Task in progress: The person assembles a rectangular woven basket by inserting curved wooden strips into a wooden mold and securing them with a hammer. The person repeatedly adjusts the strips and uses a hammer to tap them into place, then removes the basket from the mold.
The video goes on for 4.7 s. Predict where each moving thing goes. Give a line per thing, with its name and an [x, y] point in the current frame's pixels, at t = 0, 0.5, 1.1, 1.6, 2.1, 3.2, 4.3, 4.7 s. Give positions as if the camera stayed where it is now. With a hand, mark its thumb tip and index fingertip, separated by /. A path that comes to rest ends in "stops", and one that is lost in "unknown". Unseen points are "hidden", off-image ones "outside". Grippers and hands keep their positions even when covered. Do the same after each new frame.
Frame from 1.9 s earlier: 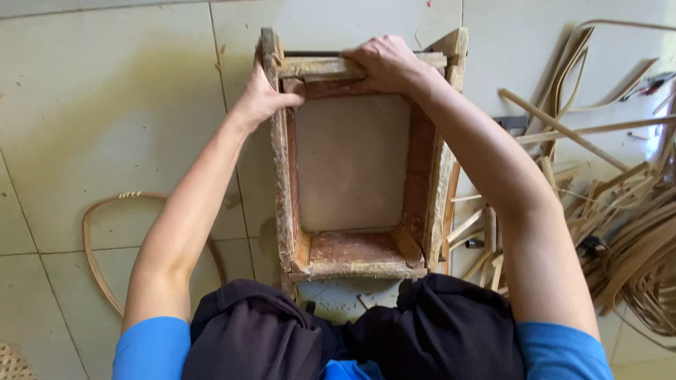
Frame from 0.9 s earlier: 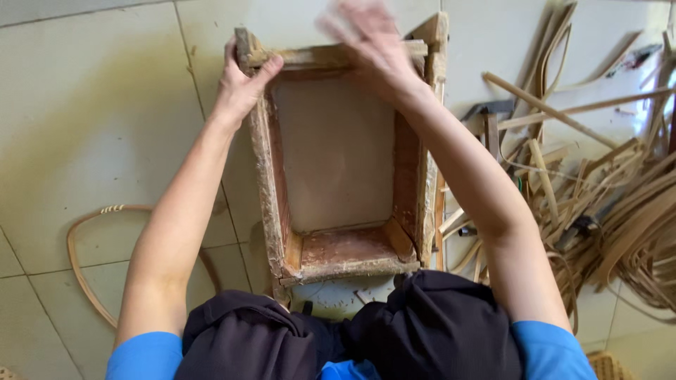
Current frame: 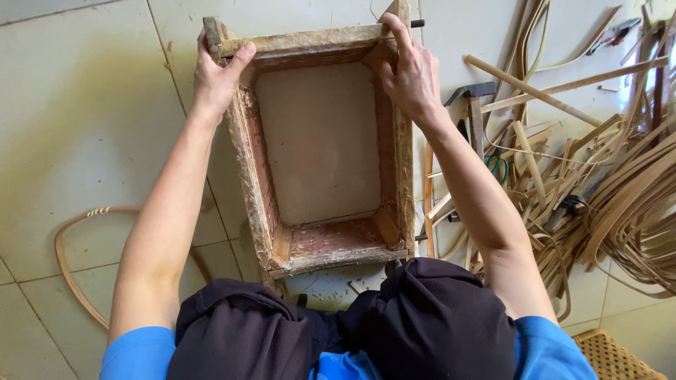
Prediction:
left hand: [253, 49]/[214, 25] [233, 28]/[211, 26] [236, 37]/[218, 23] [237, 39]/[203, 27] [236, 39]/[204, 27] [235, 36]/[224, 38] [240, 37]/[226, 24] [236, 33]/[224, 20]
right hand: [390, 61]/[395, 9] [415, 44]/[419, 24] [426, 39]/[417, 31] [427, 40]/[412, 35] [430, 42]/[411, 33] [421, 45]/[416, 29] [424, 38]/[419, 30] [425, 38]/[416, 31]

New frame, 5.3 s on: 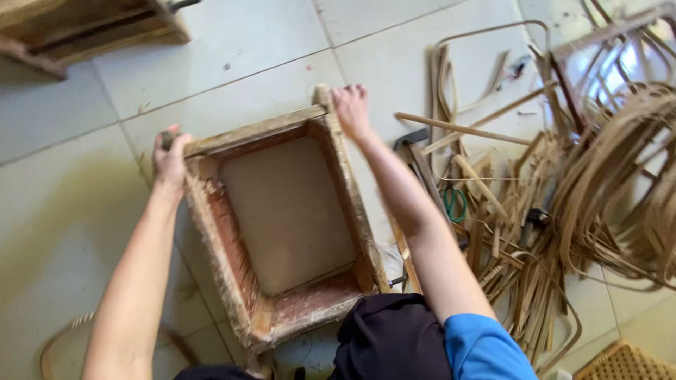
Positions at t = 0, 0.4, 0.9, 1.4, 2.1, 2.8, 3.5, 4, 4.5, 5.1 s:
rectangular wooden mold: [285, 222] [286, 218] [291, 217] [293, 215] [290, 209] [293, 213] [296, 221] [292, 238] [276, 228] [275, 227]
left hand: [188, 137]/[178, 127] [182, 138]/[170, 128] [185, 139]/[174, 131] [182, 136]/[171, 129] [183, 133]/[161, 129] [182, 133]/[164, 129] [244, 324]/[222, 311] [247, 335]/[243, 313] [254, 361]/[243, 335] [258, 367]/[240, 338]
right hand: [334, 99]/[333, 92] [327, 99]/[328, 83] [327, 96]/[327, 88] [330, 101]/[331, 85] [331, 98]/[330, 89] [329, 99]/[329, 87] [391, 260]/[387, 249] [393, 269]/[386, 248] [422, 285]/[406, 272] [410, 284]/[399, 273]

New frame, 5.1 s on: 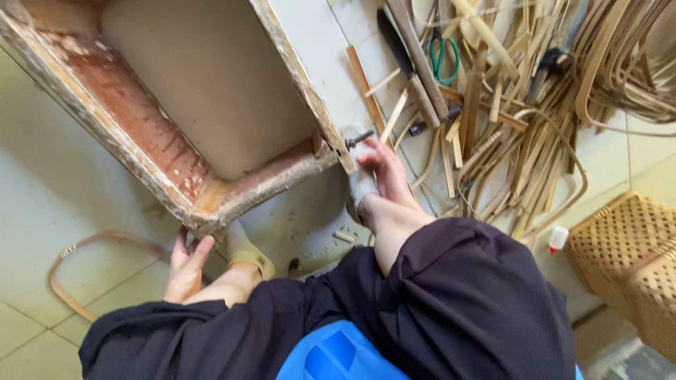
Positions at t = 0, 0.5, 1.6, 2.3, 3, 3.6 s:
rectangular wooden mold: [190, 84] [191, 82] [181, 84] [180, 79] [188, 71] [188, 68]
left hand: [209, 240]/[193, 217] [209, 231]/[188, 215] [207, 231]/[192, 216] [207, 232]/[193, 217] [209, 235]/[194, 217] [209, 239]/[208, 224]
right hand: [377, 144]/[367, 135] [380, 149]/[371, 135] [380, 143]/[367, 132] [374, 148]/[365, 134] [374, 149]/[367, 139] [349, 143]/[346, 133]

